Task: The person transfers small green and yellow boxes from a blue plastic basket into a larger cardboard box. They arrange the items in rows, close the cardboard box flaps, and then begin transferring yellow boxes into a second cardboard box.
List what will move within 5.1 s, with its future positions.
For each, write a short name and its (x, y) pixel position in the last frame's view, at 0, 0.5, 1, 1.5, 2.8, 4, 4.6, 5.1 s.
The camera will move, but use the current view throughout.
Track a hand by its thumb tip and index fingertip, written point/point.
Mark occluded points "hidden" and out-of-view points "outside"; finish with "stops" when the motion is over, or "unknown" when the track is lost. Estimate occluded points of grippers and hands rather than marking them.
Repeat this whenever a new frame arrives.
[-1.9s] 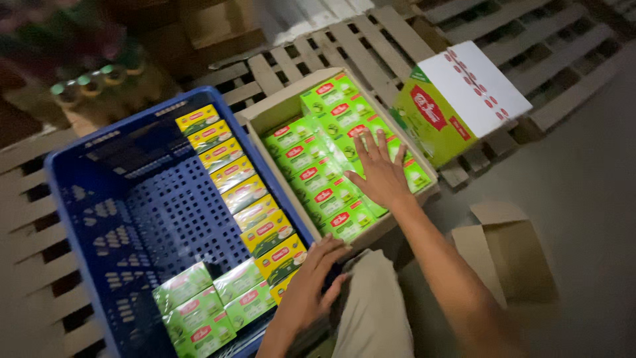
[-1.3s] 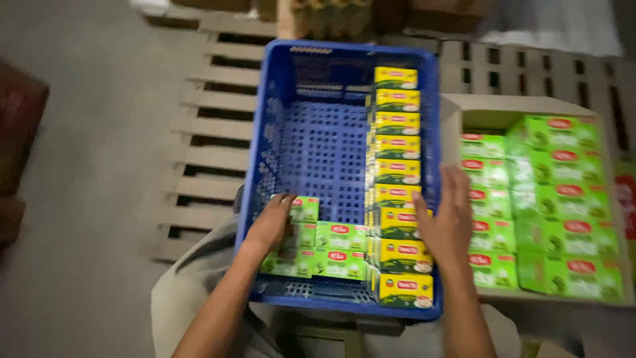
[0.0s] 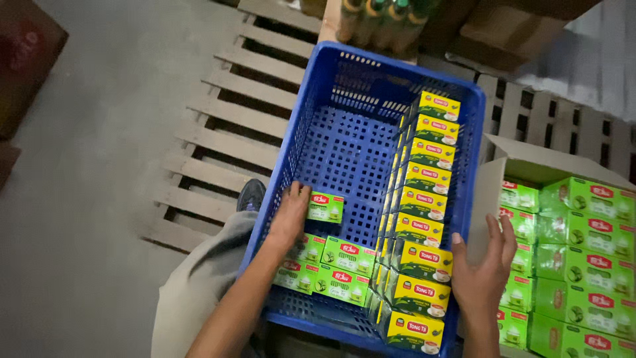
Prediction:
green tea box: (320, 207) (357, 219) (403, 285) (490, 294) (528, 184) (525, 183) (534, 184) (534, 184)
left hand: (299, 238)/(309, 194) (346, 240)/(339, 198) (375, 295)/(385, 250) (435, 298)/(425, 223) outside/(513, 352) outside/(513, 355) outside (315, 266)/(326, 249)
right hand: (460, 239)/(488, 217) (454, 258)/(461, 236) (397, 305)/(413, 257) (481, 315)/(499, 259) (548, 223)/(535, 168) (494, 200)/(526, 180) (479, 259)/(492, 237) (481, 276)/(491, 245)

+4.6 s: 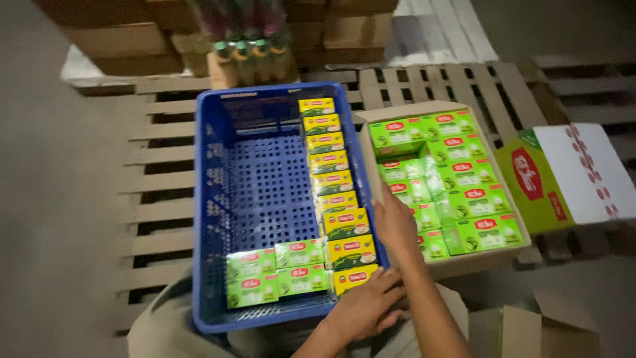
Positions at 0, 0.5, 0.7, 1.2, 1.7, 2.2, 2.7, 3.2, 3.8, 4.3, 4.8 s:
green tea box: (300, 253) (300, 253) (300, 253) (296, 241) (295, 242) (278, 217) (293, 214) (340, 236) (414, 174) (405, 153) (399, 157)
left hand: (398, 315)/(410, 294) (262, 271)/(266, 252) (272, 265)/(277, 245) (291, 259)/(288, 232) (283, 261)/(280, 233) (268, 241)/(259, 209) (276, 238)/(263, 195) (323, 253)/(317, 209) (377, 254)/(376, 224) (422, 307)/(442, 285) (418, 301)/(437, 282)
right hand: (376, 201)/(380, 181) (384, 214)/(382, 188) (381, 212)/(379, 185) (378, 210)/(377, 182) (377, 209)/(378, 183) (378, 210)/(379, 182) (365, 213)/(370, 191) (340, 260)/(337, 216) (414, 196)/(419, 155) (414, 169)/(405, 134) (423, 179)/(397, 143)

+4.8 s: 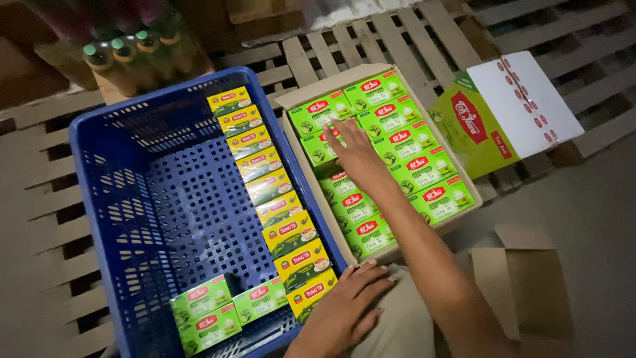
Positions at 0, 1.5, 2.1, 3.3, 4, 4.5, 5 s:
green tea box: (201, 299) (201, 299) (201, 299) (217, 290) (211, 261) (206, 253) (258, 283)
left hand: (379, 310)/(394, 284) (372, 295)/(382, 261) (271, 307)/(276, 285) (206, 296)/(206, 263) (211, 283)/(196, 253) (205, 282)/(173, 243) (254, 304)/(226, 270)
right hand: (364, 160)/(325, 128) (341, 167)/(333, 134) (331, 204)/(323, 189) (331, 192)/(331, 185) (329, 193)/(327, 185) (313, 201)/(306, 176) (273, 306)/(249, 253)

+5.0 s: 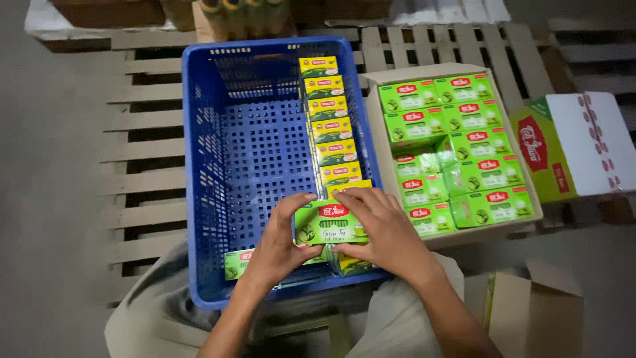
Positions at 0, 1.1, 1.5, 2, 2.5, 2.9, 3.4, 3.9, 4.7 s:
green tea box: (332, 223) (431, 154) (425, 156) stops
left hand: (318, 242)/(311, 202) (421, 266)/(436, 245) (416, 281)/(437, 249) (415, 279)/(438, 247) (410, 278)/(435, 248) (389, 280)/(436, 251) (404, 276)/(436, 254) (329, 283)/(341, 267) (292, 267)/(294, 243)
right hand: (338, 247)/(332, 194) (433, 179)/(428, 133) (430, 176)/(422, 138) (420, 176)/(420, 144) (408, 183)/(423, 140) (445, 198)/(474, 162) (440, 194)/(466, 162) (381, 194)/(385, 172) (377, 185)/(382, 165)

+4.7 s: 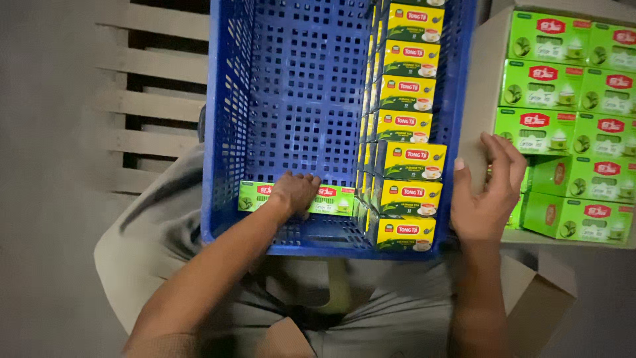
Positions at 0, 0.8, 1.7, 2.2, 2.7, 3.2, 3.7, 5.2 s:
green tea box: (326, 199) (330, 185) (321, 138) (402, 212) (502, 265) (555, 195) (520, 173) (530, 175)
left hand: (309, 209)/(316, 183) (305, 199)/(320, 170) (305, 168)/(295, 124) (368, 236)/(363, 175) (462, 278)/(497, 230) (475, 297)/(518, 264) (471, 286)/(505, 252) (414, 293)/(440, 272)
right hand: (464, 162)/(484, 137) (459, 161)/(473, 139) (460, 166)/(479, 144) (412, 257)/(466, 187) (485, 276)/(522, 224) (556, 222)/(584, 173) (542, 205)/(530, 148) (495, 193)/(537, 155)

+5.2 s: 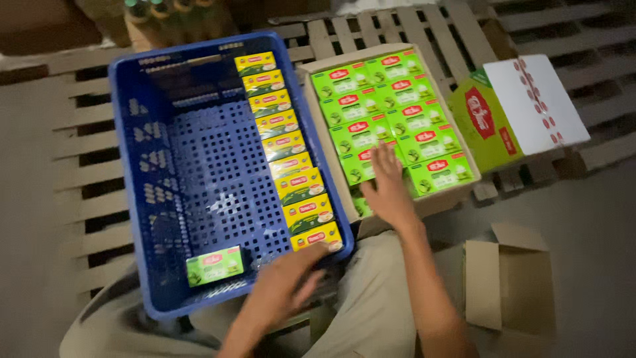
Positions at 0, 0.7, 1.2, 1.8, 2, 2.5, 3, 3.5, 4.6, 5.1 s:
green tea box: (215, 266) (229, 267) (234, 265) (229, 229) (221, 215) (223, 204) (260, 215) (304, 229) (385, 187) (378, 190)
left hand: (320, 277)/(328, 250) (214, 261)/(216, 260) (220, 255)/(222, 255) (224, 253)/(212, 218) (217, 239)/(200, 206) (218, 225)/(196, 194) (246, 241)/(222, 193) (261, 246)/(252, 198) (376, 259)/(373, 232) (352, 236)/(372, 202)
right hand: (365, 183)/(373, 146) (345, 157)/(347, 136) (346, 143)/(344, 127) (330, 156)/(321, 135) (328, 153)/(320, 135) (329, 154)/(323, 138) (265, 242)/(259, 188) (313, 224)/(303, 202) (401, 208)/(380, 172) (400, 212)/(373, 184)

